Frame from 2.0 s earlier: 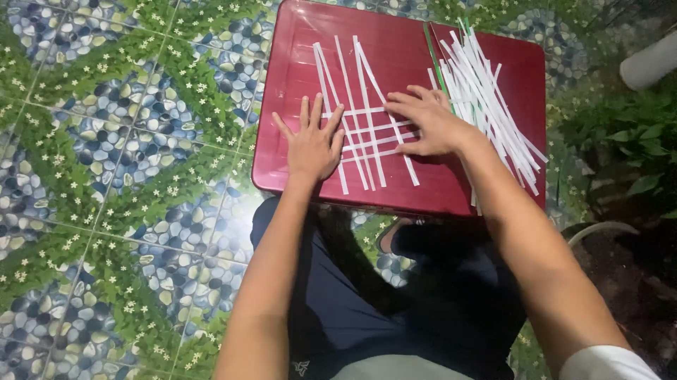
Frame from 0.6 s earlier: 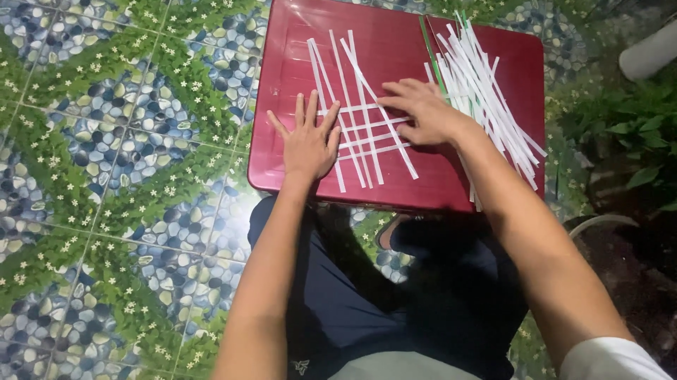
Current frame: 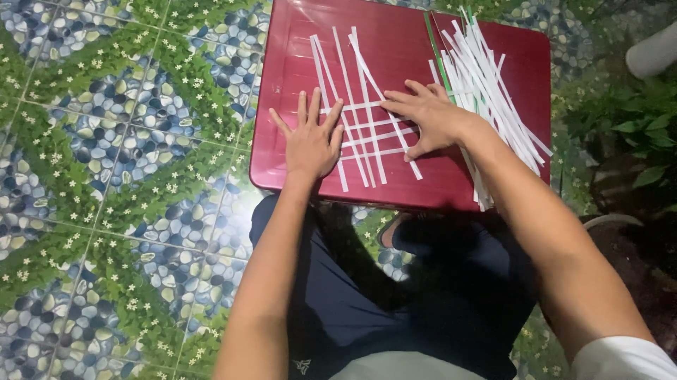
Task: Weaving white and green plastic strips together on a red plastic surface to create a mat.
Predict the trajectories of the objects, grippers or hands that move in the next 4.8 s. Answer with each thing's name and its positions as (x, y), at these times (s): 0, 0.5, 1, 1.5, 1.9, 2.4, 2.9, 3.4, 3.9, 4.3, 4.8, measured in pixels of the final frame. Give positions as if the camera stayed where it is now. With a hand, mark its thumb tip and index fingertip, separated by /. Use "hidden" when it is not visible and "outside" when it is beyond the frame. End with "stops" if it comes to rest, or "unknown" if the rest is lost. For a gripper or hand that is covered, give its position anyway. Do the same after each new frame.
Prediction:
right hand: (409, 163)/(382, 106) (394, 163)/(381, 104) (379, 161)/(376, 109) (375, 145)/(375, 95) (394, 161)/(388, 101) (376, 161)/(374, 107) (357, 153)/(363, 110) (353, 152)/(357, 110) (345, 168)/(342, 110) stops

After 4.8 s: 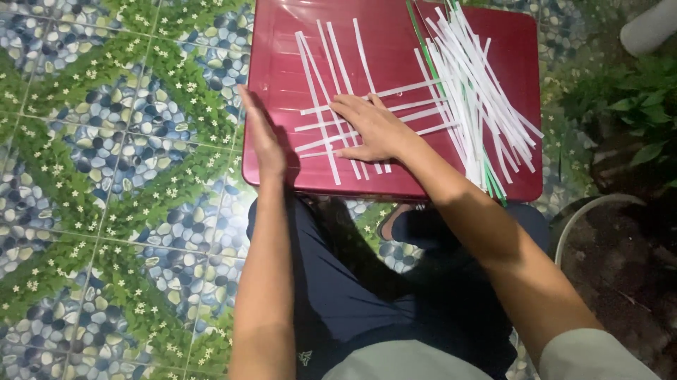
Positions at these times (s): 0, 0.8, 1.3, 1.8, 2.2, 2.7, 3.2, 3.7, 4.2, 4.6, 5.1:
white plastic strip: (371, 96) (374, 101) (374, 111) stops
left hand: (253, 111)/(241, 84) (324, 129)/(319, 100) (316, 133)/(315, 110) (315, 140)/(315, 108) (313, 140)/(316, 109) (325, 131)/(323, 98) (418, 208)/(420, 171) (408, 209)/(411, 173) (384, 209)/(365, 172) (363, 182)/(344, 152) (319, 127)/(316, 97)
right hand: (338, 158)/(331, 107) (342, 158)/(338, 116) (341, 151)/(336, 115) (373, 152)/(366, 138) (365, 151)/(363, 146) (390, 148)/(388, 142) (407, 144)/(402, 140) (403, 141)/(401, 137) (364, 175)/(357, 166) (360, 184)/(350, 158) (358, 181)/(354, 161)

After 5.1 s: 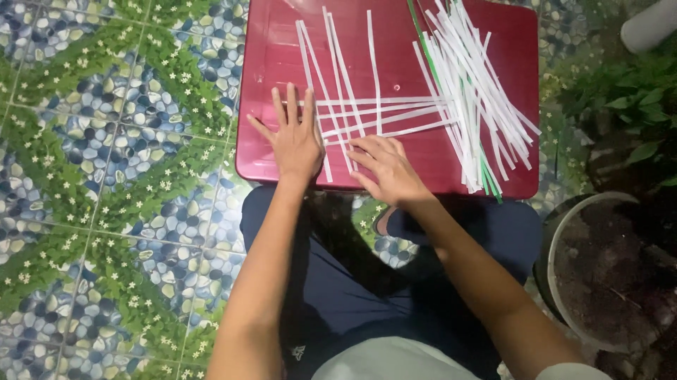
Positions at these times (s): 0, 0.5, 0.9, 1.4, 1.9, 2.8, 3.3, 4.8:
white plastic strip: (363, 126) (363, 126) (363, 126) (365, 125) (365, 124) (365, 120) (365, 115) (363, 111)
right hand: (352, 176)/(349, 156) (350, 175)/(345, 157) (347, 176)/(342, 156) (351, 161)/(348, 144) (359, 137)/(355, 128) (353, 123)/(355, 122) (351, 119)/(351, 104) (349, 116)/(347, 102)

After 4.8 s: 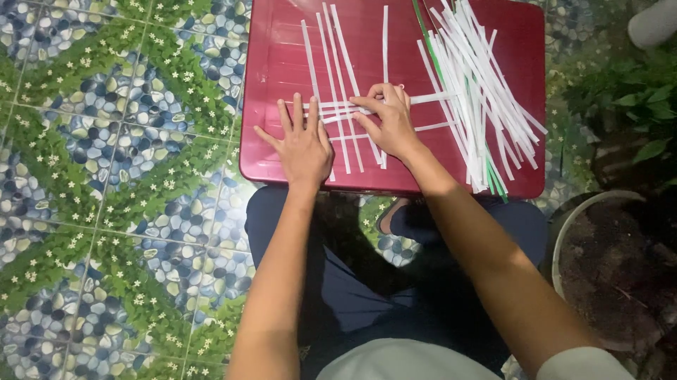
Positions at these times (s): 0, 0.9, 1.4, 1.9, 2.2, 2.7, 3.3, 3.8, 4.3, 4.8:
white plastic strip: (377, 134) (377, 134) (375, 134) (373, 123) (372, 119) stops
left hand: (319, 125)/(315, 99) (318, 125)/(312, 100) (373, 161)/(361, 127) (377, 177)/(373, 147) (377, 177)/(374, 148) (377, 177)/(375, 148) (377, 178)/(373, 148) (350, 146)/(331, 113) (307, 88)/(291, 56) (314, 94)/(299, 65)
right hand: (354, 116)/(352, 103) (361, 148)/(356, 107) (364, 140)/(356, 104) (357, 128)/(357, 104) (357, 125)/(357, 104) (355, 120)/(358, 103) (378, 117)/(375, 95) (390, 139)/(385, 97) (385, 136)/(375, 94) (378, 137)/(367, 94)

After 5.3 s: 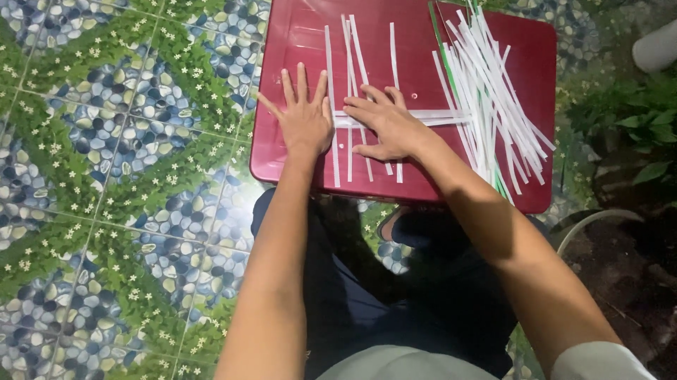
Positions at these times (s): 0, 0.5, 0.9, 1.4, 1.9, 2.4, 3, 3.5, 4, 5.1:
right hand: (354, 152)/(343, 109) (340, 157)/(336, 100) (326, 162)/(324, 94) (337, 163)/(332, 93) (350, 151)/(346, 90) (350, 154)/(341, 100) (349, 154)/(343, 89) (361, 146)/(355, 85) (362, 148)/(354, 101) (374, 147)/(369, 105)

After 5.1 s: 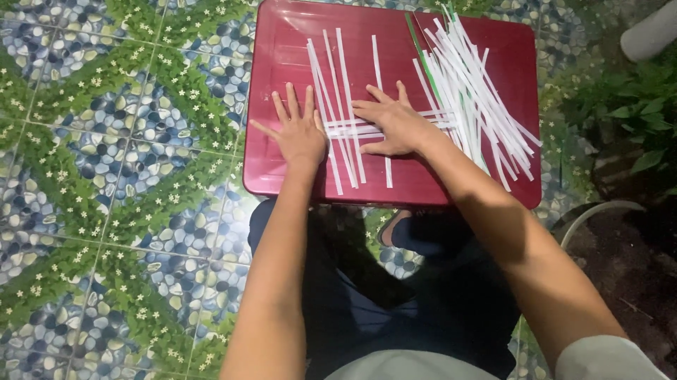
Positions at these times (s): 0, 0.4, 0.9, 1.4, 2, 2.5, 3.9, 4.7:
right hand: (361, 155)/(353, 115) (359, 159)/(356, 111) (373, 159)/(366, 135) (356, 162)/(354, 125) (343, 162)/(336, 124) (357, 158)/(340, 130) (361, 161)/(343, 132) (360, 154)/(346, 117)

